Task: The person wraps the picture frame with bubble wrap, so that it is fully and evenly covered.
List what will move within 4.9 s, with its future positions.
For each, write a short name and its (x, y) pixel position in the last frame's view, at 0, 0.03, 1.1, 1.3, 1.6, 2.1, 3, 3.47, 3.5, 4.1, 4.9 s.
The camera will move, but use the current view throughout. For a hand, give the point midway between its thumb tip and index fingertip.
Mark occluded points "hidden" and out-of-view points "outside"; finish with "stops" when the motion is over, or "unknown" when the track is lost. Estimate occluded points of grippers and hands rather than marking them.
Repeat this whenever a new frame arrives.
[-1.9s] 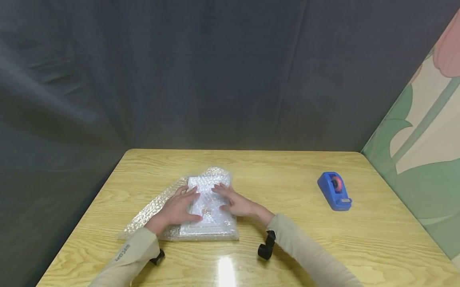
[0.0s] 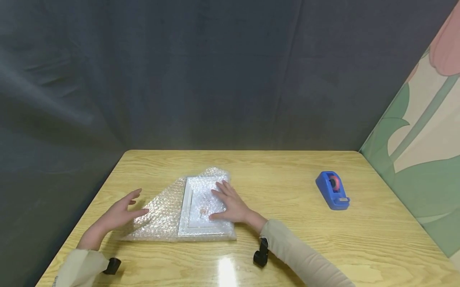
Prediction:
clear bubble wrap sheet: (191, 209) (191, 209) (189, 209) (190, 209) (195, 207) (205, 204) stops
left hand: (150, 199) (148, 201) (136, 217) (141, 210) (164, 201) (209, 208) (214, 212) (217, 215) (218, 216) (224, 232) (197, 199)

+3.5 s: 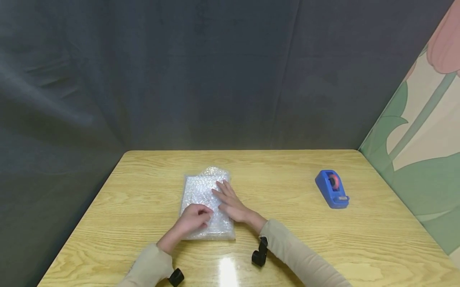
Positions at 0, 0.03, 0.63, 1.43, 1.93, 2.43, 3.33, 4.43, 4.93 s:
left hand: (217, 215) (218, 215) (224, 231) (197, 199) (203, 201) (208, 202) (209, 203) (210, 199) (210, 199)
right hand: (221, 197) (221, 196) (218, 197) (217, 201) (217, 201) (217, 203) (219, 200) (324, 185) (349, 194)

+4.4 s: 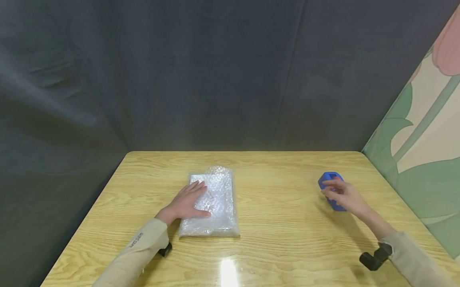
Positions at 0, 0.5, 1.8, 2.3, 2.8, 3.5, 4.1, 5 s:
strip of clear tape: hidden hidden hidden (351, 202) (354, 217) (354, 217) (347, 205) (347, 205)
right hand: (329, 187) (354, 195) (353, 200) (361, 208) (366, 227) (363, 224) (353, 208) (355, 206)

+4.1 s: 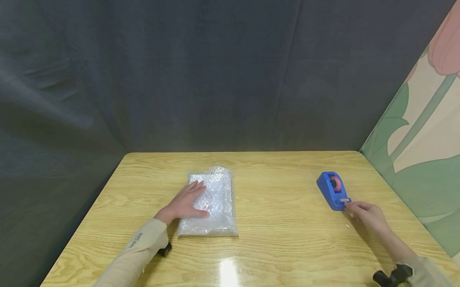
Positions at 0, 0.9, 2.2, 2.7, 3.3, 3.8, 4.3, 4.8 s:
strip of clear tape: (345, 205) (345, 204) (323, 191) (272, 186) (219, 188) (207, 190) stops
right hand: (351, 208) (353, 206) (330, 192) (278, 185) (225, 186) (213, 188) (213, 189) (214, 193)

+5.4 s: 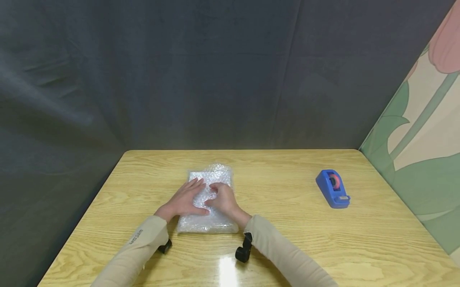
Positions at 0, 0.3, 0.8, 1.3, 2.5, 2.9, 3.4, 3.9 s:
right hand: (213, 195) (214, 196) (214, 197) (214, 188) (213, 194) (216, 190) (232, 194) (235, 193)

